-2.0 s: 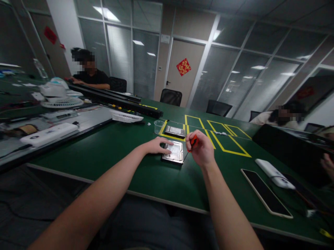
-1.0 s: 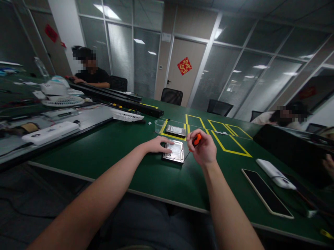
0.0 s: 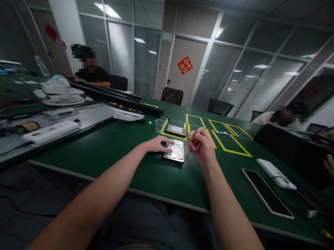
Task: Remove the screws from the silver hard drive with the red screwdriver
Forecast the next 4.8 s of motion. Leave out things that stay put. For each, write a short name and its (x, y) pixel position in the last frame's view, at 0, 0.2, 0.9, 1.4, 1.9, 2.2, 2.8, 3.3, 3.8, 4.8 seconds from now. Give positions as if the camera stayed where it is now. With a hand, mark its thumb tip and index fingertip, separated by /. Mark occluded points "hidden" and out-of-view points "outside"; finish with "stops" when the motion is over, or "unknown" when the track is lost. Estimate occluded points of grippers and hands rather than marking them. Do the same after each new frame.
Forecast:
right hand: (195, 134)/(199, 137) (203, 130)/(197, 136) (200, 132)/(194, 137) (202, 130)/(194, 135) (201, 131)/(196, 135) (194, 134)/(197, 139) (195, 134)/(198, 138) (200, 132)/(194, 136) (201, 131)/(194, 136) (197, 134)/(198, 137)

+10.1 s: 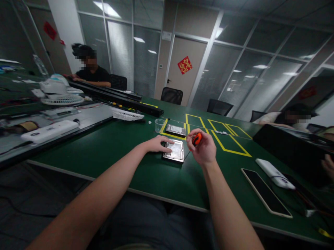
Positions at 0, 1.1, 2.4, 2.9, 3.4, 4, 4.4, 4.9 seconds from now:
right hand: (202, 131)/(194, 136) (197, 133)/(196, 136) (196, 132)/(196, 137) (195, 135)/(197, 139) (199, 133)/(195, 140) (200, 133)/(193, 138) (196, 134)/(197, 138) (197, 135)/(197, 140)

